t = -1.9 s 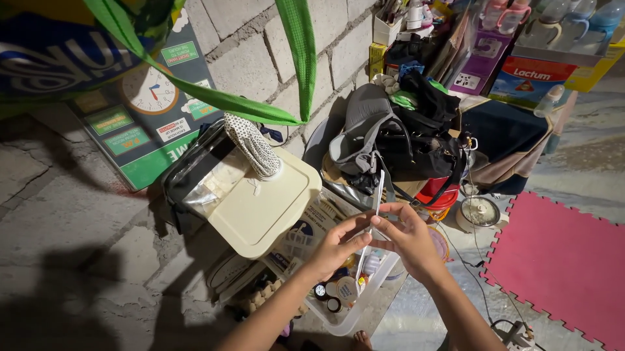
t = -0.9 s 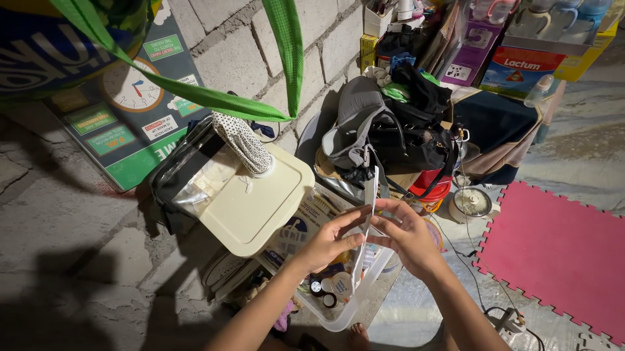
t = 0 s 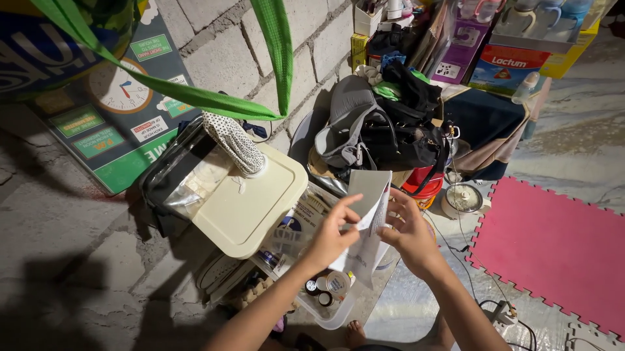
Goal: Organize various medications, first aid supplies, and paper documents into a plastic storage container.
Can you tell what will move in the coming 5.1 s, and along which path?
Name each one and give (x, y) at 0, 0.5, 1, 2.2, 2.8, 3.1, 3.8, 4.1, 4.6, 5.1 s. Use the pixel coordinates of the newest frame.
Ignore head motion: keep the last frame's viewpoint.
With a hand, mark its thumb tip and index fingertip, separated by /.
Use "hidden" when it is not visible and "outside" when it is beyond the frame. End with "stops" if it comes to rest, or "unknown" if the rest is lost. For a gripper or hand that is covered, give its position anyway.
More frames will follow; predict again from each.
folded white paper document: (364, 224) (352, 211) (359, 209) (346, 244) (337, 229) (333, 227) (186, 154) (203, 167) (208, 166) (198, 170)
left hand: (357, 230)/(361, 197) (311, 195)/(315, 179) (368, 233)/(375, 215) (347, 185)/(344, 178) (297, 159)/(298, 155) (315, 211)/(311, 189) (149, 147)/(149, 153) (188, 141)/(181, 144) (193, 141)/(192, 135) (261, 207)/(258, 196)
right hand: (377, 233)/(387, 193) (404, 216)/(404, 205) (396, 202)/(386, 200) (370, 209)/(366, 214) (354, 198)/(355, 197) (328, 194)/(331, 187) (302, 189)/(303, 184) (313, 196)/(314, 192) (324, 217)/(325, 215) (296, 245)/(302, 230)

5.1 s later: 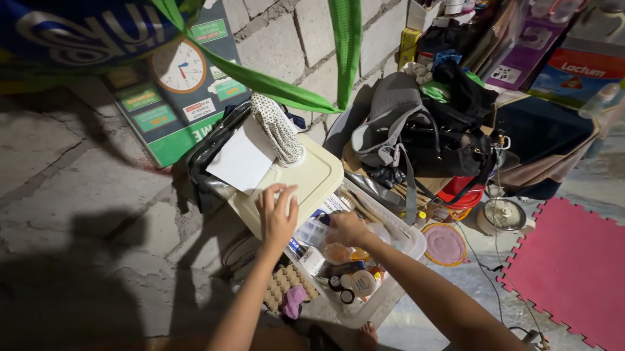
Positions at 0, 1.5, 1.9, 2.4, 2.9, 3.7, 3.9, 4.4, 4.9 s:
clear rectangular pill organizer: (312, 232) (268, 189) (250, 190) stops
small round container with pink contents: (337, 253) (333, 262) (338, 221) (297, 191) (297, 182) (289, 180) (286, 179) (291, 183) (287, 182)
translucent round plastic cup: (379, 234) (379, 234) (374, 231) (368, 228) (362, 225) (318, 169) (307, 168) stops
left hand: (296, 201)/(294, 190) (278, 203)/(264, 183) (337, 242)/(329, 206) (310, 201)/(299, 180) (308, 192)/(290, 165) (294, 189)/(282, 170) (297, 186)/(284, 171) (301, 186)/(286, 170) (301, 188)/(287, 171)
right hand: (326, 242)/(332, 228) (331, 273)/(329, 252) (346, 214)/(340, 216) (354, 230)/(354, 224) (371, 235)/(374, 212) (327, 184)/(320, 154) (325, 184)/(309, 160) (340, 195)/(334, 176) (373, 232)/(371, 217)

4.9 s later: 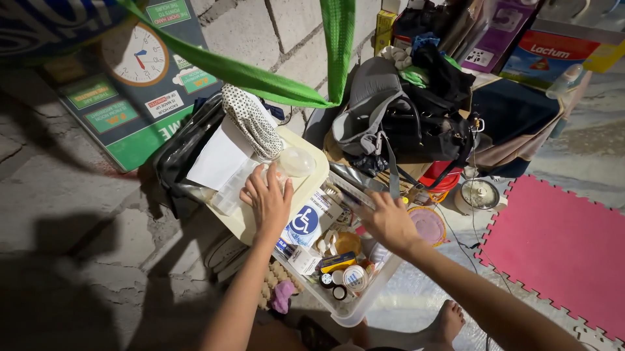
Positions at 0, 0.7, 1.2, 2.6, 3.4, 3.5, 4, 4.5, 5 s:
clear zip bag with white pieces: (350, 189) (352, 190) (351, 192) (347, 192) (345, 187) (335, 191) (280, 229) (254, 208) (255, 198)
left hand: (290, 182)/(274, 164) (289, 183)/(274, 166) (290, 183)/(274, 167) (290, 183)/(277, 167) (334, 204)/(329, 184) (324, 207)/(323, 192) (243, 203)/(227, 179) (235, 200)/(216, 179) (241, 203)/(223, 183)
right hand: (366, 222)/(363, 207) (367, 222)/(363, 205) (369, 217)/(372, 209) (370, 217)/(359, 199) (356, 187)/(353, 193) (352, 195)/(350, 199) (294, 222)/(291, 228) (265, 212)/(261, 215) (270, 189)/(265, 172)

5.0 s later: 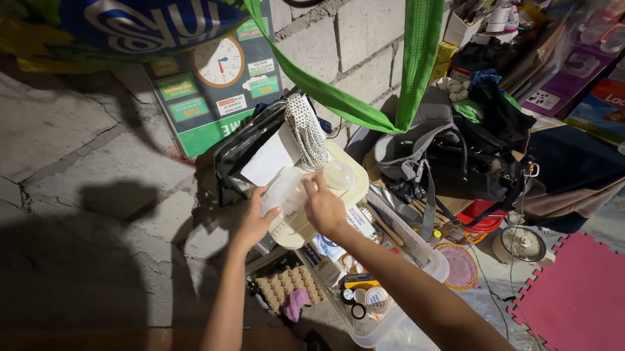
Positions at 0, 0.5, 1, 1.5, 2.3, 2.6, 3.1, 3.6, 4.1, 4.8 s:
clear rectangular pill organizer: (281, 189) (285, 184) (278, 183) (279, 183) (291, 201) (300, 204) (317, 205) (340, 217) stops
clear zip bag with white pieces: (294, 208) (291, 213) (292, 214) (293, 216) (391, 242) (405, 243) (404, 255) (408, 251) (392, 222) (434, 214)
left hand: (279, 210)/(266, 187) (283, 205)/(269, 183) (277, 206)/(259, 181) (280, 205)/(259, 179) (295, 221)/(269, 198) (306, 224)/(279, 203) (309, 217)/(309, 188) (368, 232)/(358, 207) (380, 233)/(351, 205) (420, 247)/(421, 241)
right hand: (309, 202)/(308, 185) (297, 220)/(294, 196) (290, 237)/(282, 209) (288, 256)/(275, 235) (412, 246)/(413, 249) (432, 247)/(434, 249) (431, 256)/(434, 258) (433, 254)/(434, 254) (438, 254)/(427, 255) (433, 263)/(440, 245)

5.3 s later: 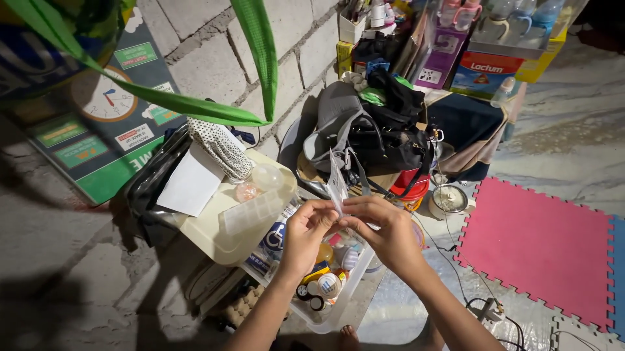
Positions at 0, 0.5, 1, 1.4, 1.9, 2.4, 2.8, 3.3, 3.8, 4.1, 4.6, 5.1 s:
clear zip bag with white pieces: (337, 185) (342, 180) (337, 189) (339, 188) (347, 195) (354, 185) (339, 186) (323, 191) (325, 216) (327, 226) (304, 213) (303, 247)
left hand: (333, 213)/(335, 209) (338, 210)/(339, 205) (340, 201)/(337, 206) (342, 196)/(348, 203) (334, 184)/(336, 199) (338, 180)/(331, 163) (304, 176)/(308, 171) (301, 197)/(292, 167) (335, 251)/(319, 187) (328, 253)/(324, 198) (312, 237)/(291, 192) (276, 217)/(270, 204)
right hand: (346, 222)/(343, 209) (342, 218)/(343, 205) (343, 214)/(348, 210) (345, 213)/(351, 206) (357, 179)/(364, 176) (362, 201)/(358, 173) (366, 209)/(361, 175) (353, 209)/(347, 194) (352, 220)/(341, 212) (343, 226)/(339, 222) (332, 211)/(334, 206) (314, 201)/(313, 200)

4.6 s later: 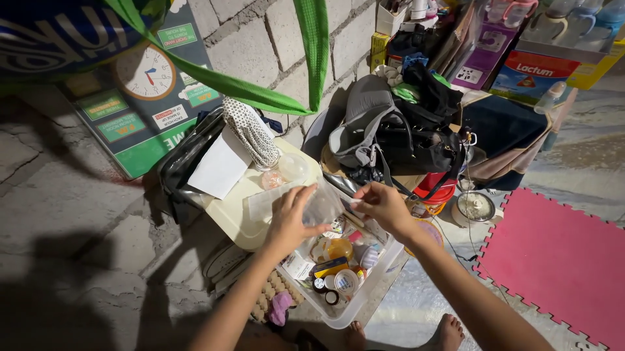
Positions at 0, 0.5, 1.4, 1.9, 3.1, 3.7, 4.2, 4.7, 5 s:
clear rectangular pill organizer: (268, 203) (268, 202) (278, 200) (282, 202) (281, 210) stops
clear zip bag with white pieces: (327, 206) (323, 240) (323, 240) (323, 240) (336, 232) (349, 234) (358, 229) (357, 200) (342, 209)
left hand: (333, 230)/(314, 184) (297, 208)/(292, 195) (288, 191)/(289, 188) (290, 194)/(291, 190) (347, 262)/(330, 205) (361, 263)/(341, 203) (362, 244)/(363, 208) (321, 232)/(285, 165) (327, 222)/(317, 167)
right hand: (354, 206)/(356, 202) (336, 195)/(335, 194) (297, 199)/(307, 188) (307, 208)/(300, 199) (343, 235)/(346, 234) (356, 230)/(354, 234) (364, 233)/(360, 217) (385, 220)/(380, 194) (365, 227)/(358, 204)

